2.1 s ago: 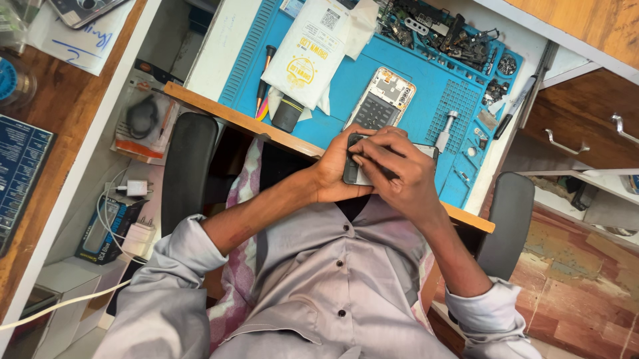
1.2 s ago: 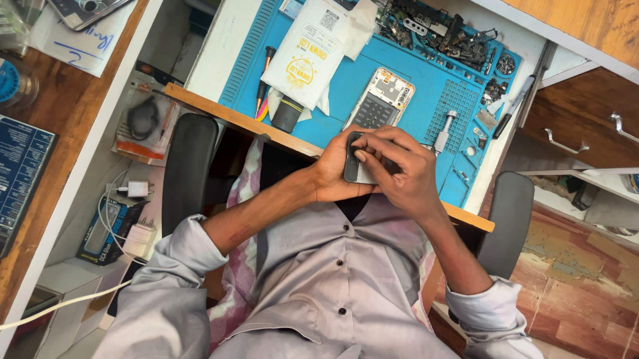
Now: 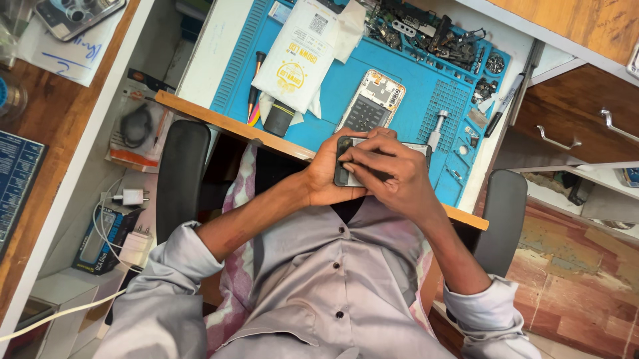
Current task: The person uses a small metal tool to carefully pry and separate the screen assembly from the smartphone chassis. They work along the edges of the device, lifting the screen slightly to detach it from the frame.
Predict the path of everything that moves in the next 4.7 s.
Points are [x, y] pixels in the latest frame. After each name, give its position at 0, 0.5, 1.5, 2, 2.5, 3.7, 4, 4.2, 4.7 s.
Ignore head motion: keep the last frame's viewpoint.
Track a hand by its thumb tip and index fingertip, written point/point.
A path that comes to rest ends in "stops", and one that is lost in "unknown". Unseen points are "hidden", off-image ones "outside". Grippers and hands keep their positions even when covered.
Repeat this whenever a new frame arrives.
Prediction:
left hand: [359, 132]/[385, 146] [357, 131]/[387, 143] [357, 131]/[384, 141] [359, 130]/[378, 143] [360, 130]/[387, 137] [360, 129]/[387, 136] [363, 132]/[386, 139] [359, 129]/[380, 144] [361, 126]/[368, 145]

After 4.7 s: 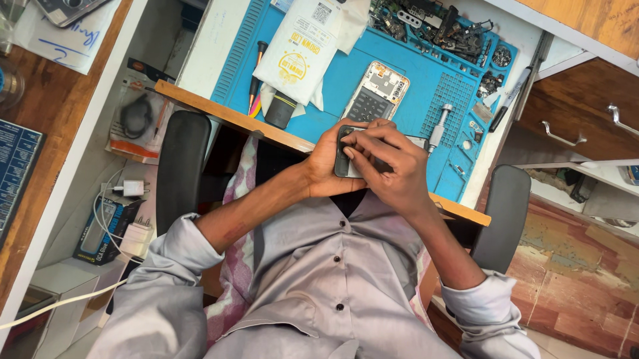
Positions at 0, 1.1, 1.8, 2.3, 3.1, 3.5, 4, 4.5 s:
small flat metal pry tool: [371, 160] [369, 175] [375, 169] [369, 176] [371, 167] [365, 174] [365, 169] [400, 149]
left hand: [363, 119]/[370, 139] [370, 122]/[385, 133] [365, 124]/[388, 128] [369, 120]/[383, 132] [364, 123]/[383, 129] [364, 120]/[376, 131] [360, 122]/[376, 132] [359, 118]/[388, 131]
right hand: [348, 153]/[349, 135] [354, 173]/[347, 159] [355, 167]/[351, 154] [353, 176]/[347, 165] [351, 162]/[350, 150] [351, 172]/[344, 158] [347, 163]/[343, 149] [376, 135]/[379, 122]

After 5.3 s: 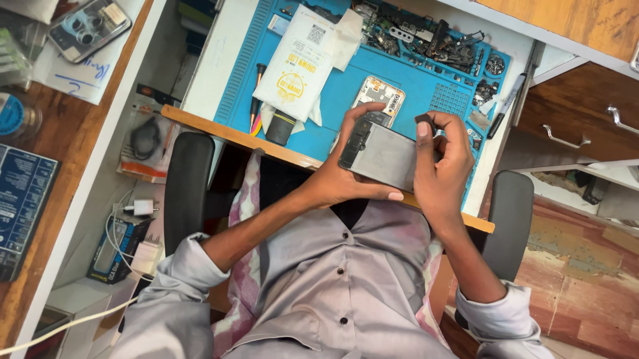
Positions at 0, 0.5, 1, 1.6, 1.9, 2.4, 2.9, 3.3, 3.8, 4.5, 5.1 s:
phone screen assembly: [384, 157] [389, 164] [386, 164] [385, 166] [381, 166] [380, 167] [382, 170] [378, 171] [380, 171] [375, 176] [384, 183]
small flat metal pry tool: [425, 124] [415, 153] [390, 172] [386, 170] [380, 173] [377, 178] [380, 174] [373, 179] [377, 178] [372, 182] [378, 180]
left hand: [398, 198]/[380, 102] [397, 196]/[385, 117] [387, 194]/[384, 126] [389, 195]/[383, 134] [385, 196]/[380, 131] [387, 195]/[378, 134] [384, 197]/[380, 143] [382, 194]/[376, 143] [379, 198]/[377, 144] [373, 204]/[377, 147] [378, 208]/[378, 152]
right hand: [422, 125]/[423, 125] [396, 147]/[398, 134] [368, 166]/[371, 151] [364, 162]/[367, 148] [360, 167]/[362, 151] [357, 171]/[353, 158] [359, 170]/[359, 157] [355, 174]/[353, 160] [356, 174]/[354, 159] [354, 180]/[347, 166] [357, 176]/[352, 162]

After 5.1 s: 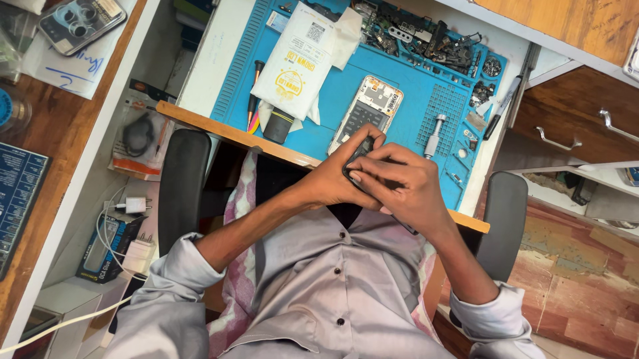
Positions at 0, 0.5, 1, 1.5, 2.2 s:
phone screen assembly: [385, 183] [387, 186] [384, 181] [392, 188] [342, 163]
small flat metal pry tool: [379, 181] [380, 179] [369, 185] [466, 165] [557, 146]
left hand: [379, 208]/[379, 152] [381, 212]/[384, 154] [379, 205]/[383, 157] [385, 213]/[387, 151] [321, 100]/[369, 109]
right hand: [358, 176]/[354, 162] [359, 177]/[356, 162] [349, 184]/[352, 170] [392, 162]/[388, 172] [592, 143]/[570, 140]

